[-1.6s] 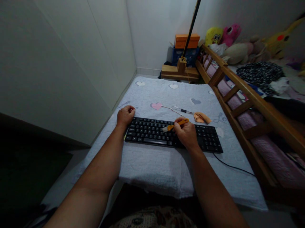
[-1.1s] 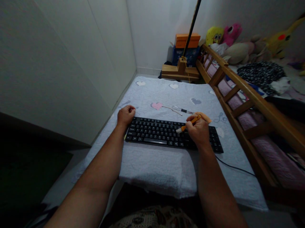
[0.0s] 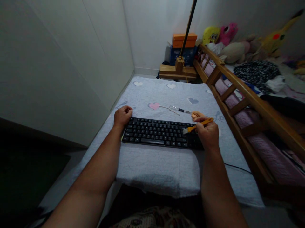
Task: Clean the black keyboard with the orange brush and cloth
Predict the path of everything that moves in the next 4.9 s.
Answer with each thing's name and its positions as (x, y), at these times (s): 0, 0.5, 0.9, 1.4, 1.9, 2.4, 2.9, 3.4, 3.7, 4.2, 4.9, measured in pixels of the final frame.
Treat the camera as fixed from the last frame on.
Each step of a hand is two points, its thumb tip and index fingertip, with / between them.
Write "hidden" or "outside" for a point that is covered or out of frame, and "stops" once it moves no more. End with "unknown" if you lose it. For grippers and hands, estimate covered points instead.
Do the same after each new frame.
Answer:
orange cleaning brush: (197, 126) (198, 126) (200, 127) (196, 125) (164, 128) (168, 129) (168, 128) (176, 129) (184, 128) stops
right hand: (197, 124)/(195, 122) (198, 125)/(196, 122) (200, 125)/(197, 123) (195, 122)/(195, 122) (161, 128)/(163, 128) (168, 127)/(168, 129) (165, 127)/(166, 129) (175, 127)/(175, 128) (183, 126)/(182, 126) stops

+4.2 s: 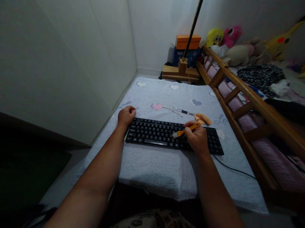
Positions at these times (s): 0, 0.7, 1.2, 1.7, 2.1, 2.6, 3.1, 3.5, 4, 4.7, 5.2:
orange cleaning brush: (186, 130) (187, 129) (194, 131) (199, 129) (194, 131) (175, 131) (163, 134) (173, 133) (171, 134) (183, 133) (190, 132)
right hand: (185, 128)/(184, 128) (185, 127)/(185, 128) (193, 128)/(192, 127) (197, 128)/(195, 126) (193, 129)/(191, 128) (173, 131)/(173, 132) (160, 135)/(161, 135) (170, 131)/(171, 134) (169, 133)/(170, 135) (181, 130)/(182, 133) (186, 131)/(188, 131)

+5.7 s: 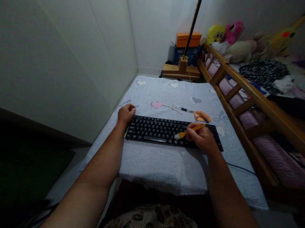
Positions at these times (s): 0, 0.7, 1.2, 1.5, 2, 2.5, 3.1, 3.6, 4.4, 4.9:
orange cleaning brush: (189, 132) (196, 131) (196, 131) (195, 133) (199, 132) (204, 132) (178, 134) (177, 136) (185, 136) (198, 134)
right hand: (185, 129)/(188, 132) (193, 127)/(192, 129) (195, 130)/(194, 130) (194, 130)/(194, 133) (198, 127)/(197, 132) (203, 127)/(202, 131) (176, 135)/(176, 134) (175, 135)/(176, 138) (184, 133)/(184, 137) (194, 131)/(195, 135)

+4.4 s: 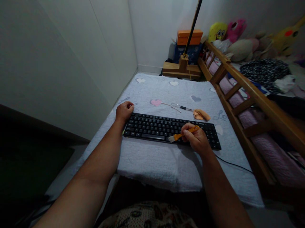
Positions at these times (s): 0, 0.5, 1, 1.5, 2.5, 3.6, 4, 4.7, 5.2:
orange cleaning brush: (183, 134) (196, 133) (203, 133) (207, 121) hidden (204, 123) (209, 123) (208, 121) (208, 120)
right hand: (182, 131)/(182, 134) (192, 129)/(193, 133) (202, 130)/(202, 133) (206, 117)/(205, 121) unknown

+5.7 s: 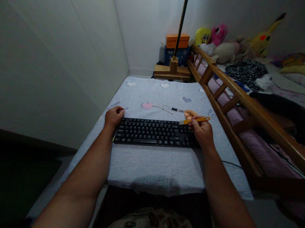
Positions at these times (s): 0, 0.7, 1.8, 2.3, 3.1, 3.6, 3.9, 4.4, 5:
orange cleaning brush: (194, 120) (204, 122) (195, 124) (207, 123) (203, 125) (202, 125) (208, 124) (201, 134) (206, 133)
right hand: (192, 118)/(191, 120) (201, 119)/(200, 121) (193, 121)/(193, 123) (205, 122)/(203, 123) (201, 123)/(199, 124) (202, 124)/(199, 125) (206, 123)/(205, 123) (199, 132)/(199, 133) (204, 132)/(203, 133)

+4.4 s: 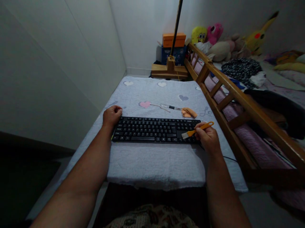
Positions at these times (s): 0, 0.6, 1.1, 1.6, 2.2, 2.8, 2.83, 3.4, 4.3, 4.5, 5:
orange cleaning brush: (197, 130) (202, 129) (199, 130) (196, 132) (202, 132) (196, 133) (196, 133) (201, 131) (205, 126) stops
right hand: (196, 128)/(195, 129) (200, 128)/(199, 129) (197, 129)/(197, 130) (193, 130)/(195, 130) (201, 131)/(200, 132) (195, 132)/(195, 132) (195, 132)/(195, 132) (200, 130)/(200, 130) (202, 123)/(203, 125) stops

